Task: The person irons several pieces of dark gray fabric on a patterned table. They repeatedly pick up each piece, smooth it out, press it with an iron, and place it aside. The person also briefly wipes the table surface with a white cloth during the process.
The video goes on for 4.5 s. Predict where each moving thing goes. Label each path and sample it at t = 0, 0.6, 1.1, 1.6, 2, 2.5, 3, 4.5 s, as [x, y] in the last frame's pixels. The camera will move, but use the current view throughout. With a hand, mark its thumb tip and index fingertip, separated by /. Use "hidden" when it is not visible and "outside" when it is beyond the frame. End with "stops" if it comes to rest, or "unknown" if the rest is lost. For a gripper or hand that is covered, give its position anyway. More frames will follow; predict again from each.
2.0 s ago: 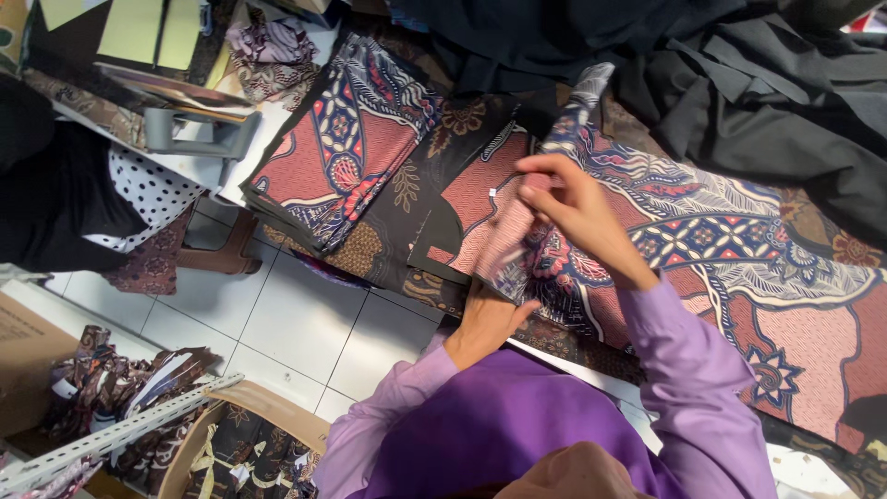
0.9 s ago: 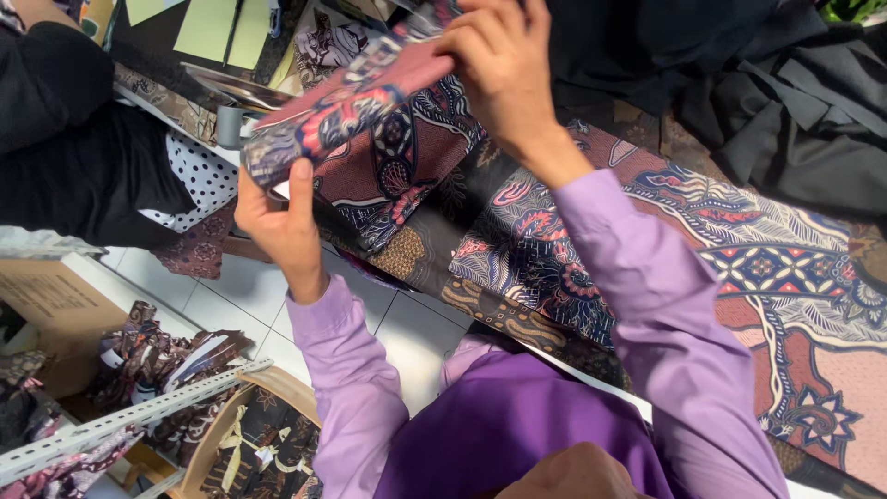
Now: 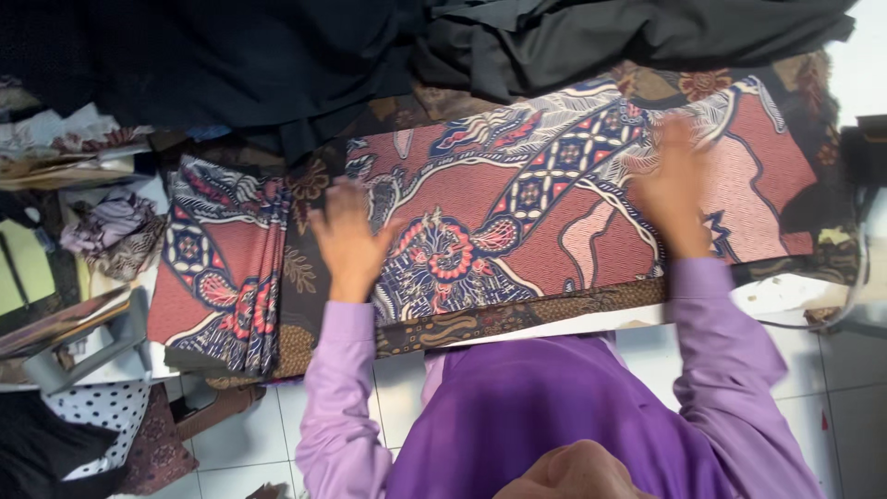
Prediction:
dark gray fabric piece: hidden hidden hidden hidden outside outside outside [532, 217]
left hand: [401, 222]/[354, 183] [474, 183]/[460, 136] [490, 261]/[477, 204] [570, 76]/[573, 40] outside [691, 33]/[731, 5] outside [446, 212]/[439, 181]
right hand: [625, 165]/[672, 115] [588, 155]/[609, 113] [593, 237]/[614, 190] [705, 172]/[752, 137] [704, 175]/[750, 141] [690, 30]/outside unknown

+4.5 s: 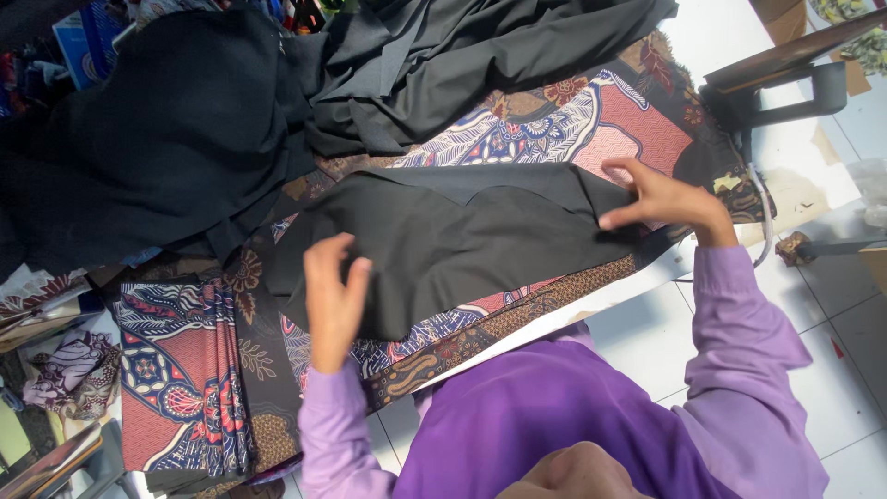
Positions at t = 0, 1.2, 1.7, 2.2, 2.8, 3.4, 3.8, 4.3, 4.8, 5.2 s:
dark gray fabric piece: [457, 243] [471, 152] [448, 197] [469, 231] [472, 230] [463, 235] [457, 243] [469, 231] stops
left hand: [364, 266]/[348, 242] [217, 231]/[223, 222] [231, 326]/[223, 303] [300, 351]/[291, 345] [303, 350]/[277, 358] [359, 273]/[342, 248] [361, 256]/[342, 228] [375, 308]/[343, 274] [369, 363]/[333, 344] [399, 379]/[379, 353]
right hand: [605, 220]/[603, 167] [722, 43]/[749, 7] [702, 134]/[735, 104] [669, 192]/[699, 163] [664, 202]/[700, 173] [598, 137]/[599, 113] [493, 169]/[485, 152] [490, 210]/[476, 178] [498, 293]/[472, 259] [502, 303]/[477, 279]

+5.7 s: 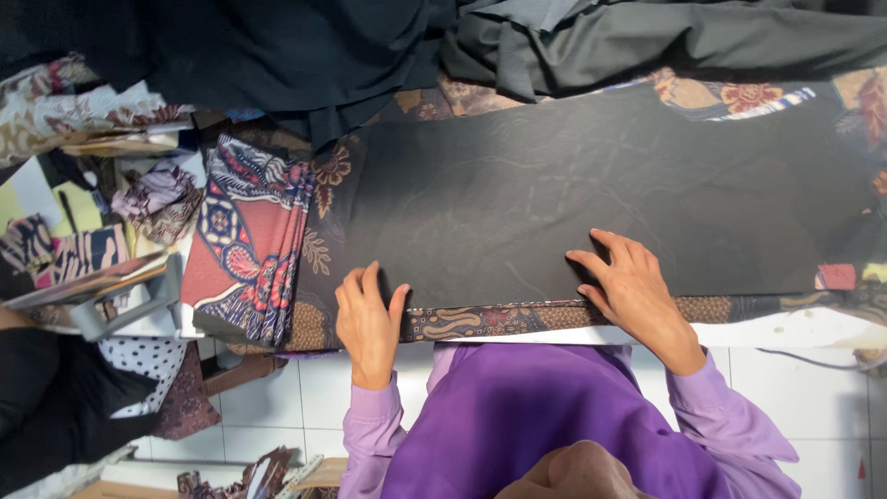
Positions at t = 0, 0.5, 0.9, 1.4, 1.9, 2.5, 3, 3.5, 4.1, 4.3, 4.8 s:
clothes iron with gray handle: outside outside outside outside outside outside [847, 171] [839, 164] [790, 193] [785, 179] [762, 248]
left hand: [407, 289]/[373, 267] [431, 290]/[395, 246] stops
right hand: [582, 289]/[571, 253] [671, 246]/[695, 209] [740, 211]/[775, 185] [871, 241]/[885, 221] [803, 155]/[812, 126] outside [844, 148]/outside [837, 138]/outside [784, 163]/[856, 172] [791, 148]/[865, 154] [764, 229]/[831, 249]

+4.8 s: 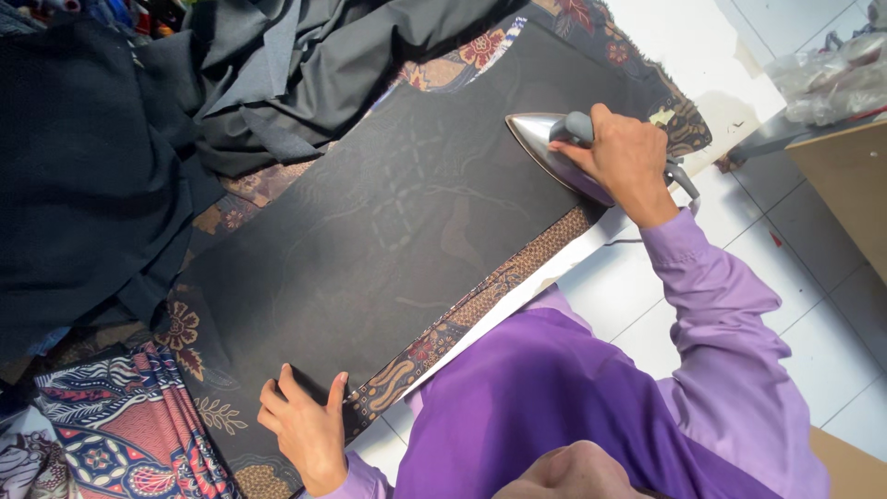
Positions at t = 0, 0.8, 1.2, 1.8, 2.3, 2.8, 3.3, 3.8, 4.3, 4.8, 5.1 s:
pink and navy batik fabric panel: hidden hidden hidden [645, 150] [634, 152] [576, 171] [388, 205] [336, 304] [334, 298] [295, 356] [288, 351]
dark gray fabric piece: [402, 222] [402, 222] [402, 222] [420, 206] [417, 208] [399, 218] [298, 341] [388, 360] [247, 262] hidden hidden
clothes iron with gray handle: [571, 152] [584, 95] [584, 97] [675, 28] [703, 26] [666, 31] stops
left hand: [346, 377]/[285, 367] [413, 303]/[389, 279] [624, 194]/[629, 177] [634, 149]/[630, 150] [641, 151]/[621, 152] [595, 105]/[585, 102] [314, 273]/[290, 280] [317, 416]/[265, 435] [410, 345]/[329, 334] [392, 364]/[366, 360] [364, 397]/[359, 393]
right hand: [550, 147]/[599, 131] [565, 99]/[610, 67] [572, 91]/[618, 64] outside/[737, 1] [711, 56]/[748, 37] [594, 131]/[601, 107] [565, 127]/[566, 95] [475, 184]/[469, 158] [391, 271]/[368, 250] [243, 389]/[217, 392] [300, 312]/[264, 330]

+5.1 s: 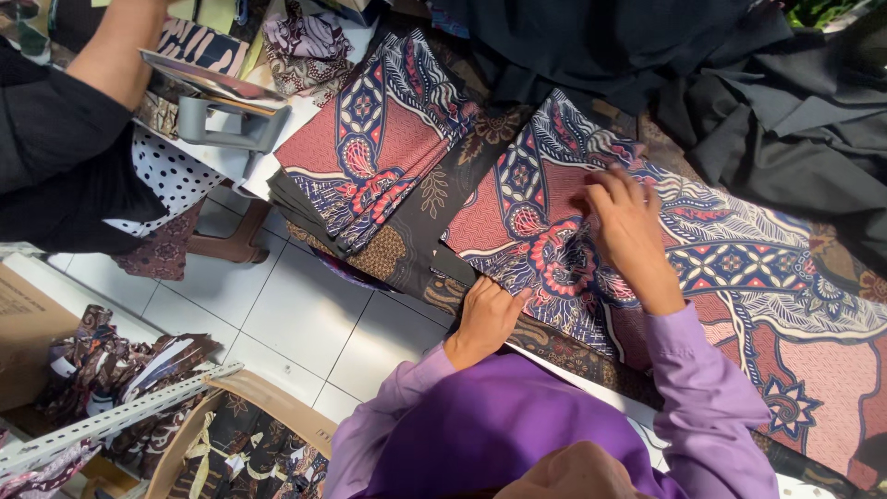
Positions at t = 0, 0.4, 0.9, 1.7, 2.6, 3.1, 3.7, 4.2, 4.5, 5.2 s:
pink and navy batik fabric panel: [534, 208] [493, 221] [351, 84] [396, 118] stops
left hand: [528, 295]/[526, 288] [428, 249]/[432, 239] [305, 196]/[295, 183] [624, 203]/[643, 149] [524, 199]/[514, 146] [605, 248]/[625, 198] [649, 252]/[685, 204] [822, 162]/[844, 128] [876, 108]/[869, 103] outside
right hand: [599, 216]/[580, 189] [593, 185]/[592, 165] [442, 82]/[430, 73] [627, 240]/[669, 209] [844, 432]/outside [663, 307]/[702, 278] [794, 299]/[850, 297] [803, 307]/[859, 304] [797, 308]/[853, 304] [800, 311]/[860, 312]

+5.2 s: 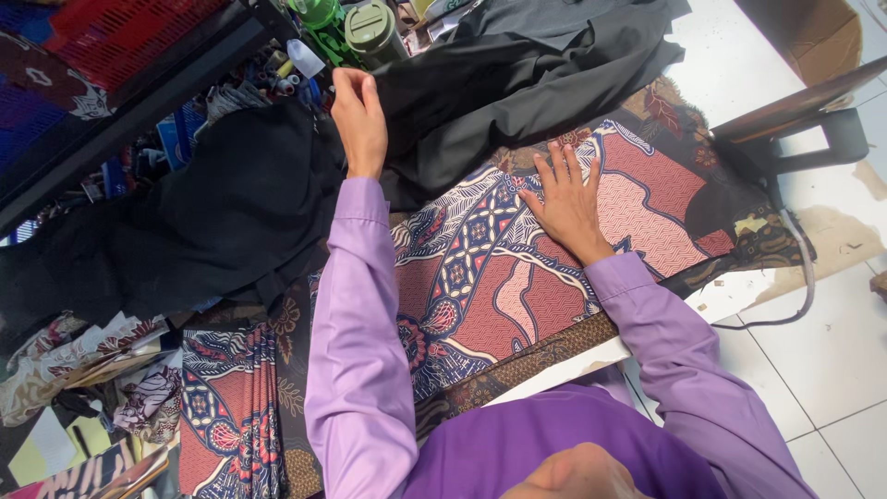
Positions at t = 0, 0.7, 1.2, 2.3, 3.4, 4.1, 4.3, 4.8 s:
dark gray fabric piece: [499, 69] [465, 110] [407, 158] [449, 266] [430, 217] [456, 253] [458, 264] [465, 283]
left hand: [369, 78]/[365, 80] [403, 227]/[388, 209] [267, 269]/[270, 247] [477, 357]/[487, 335] [195, 318]/[204, 297] [308, 396]/[300, 395] [322, 403]/[316, 403] [322, 416]/[308, 415]
right hand: [522, 193]/[540, 154] [516, 92]/[490, 76] unknown

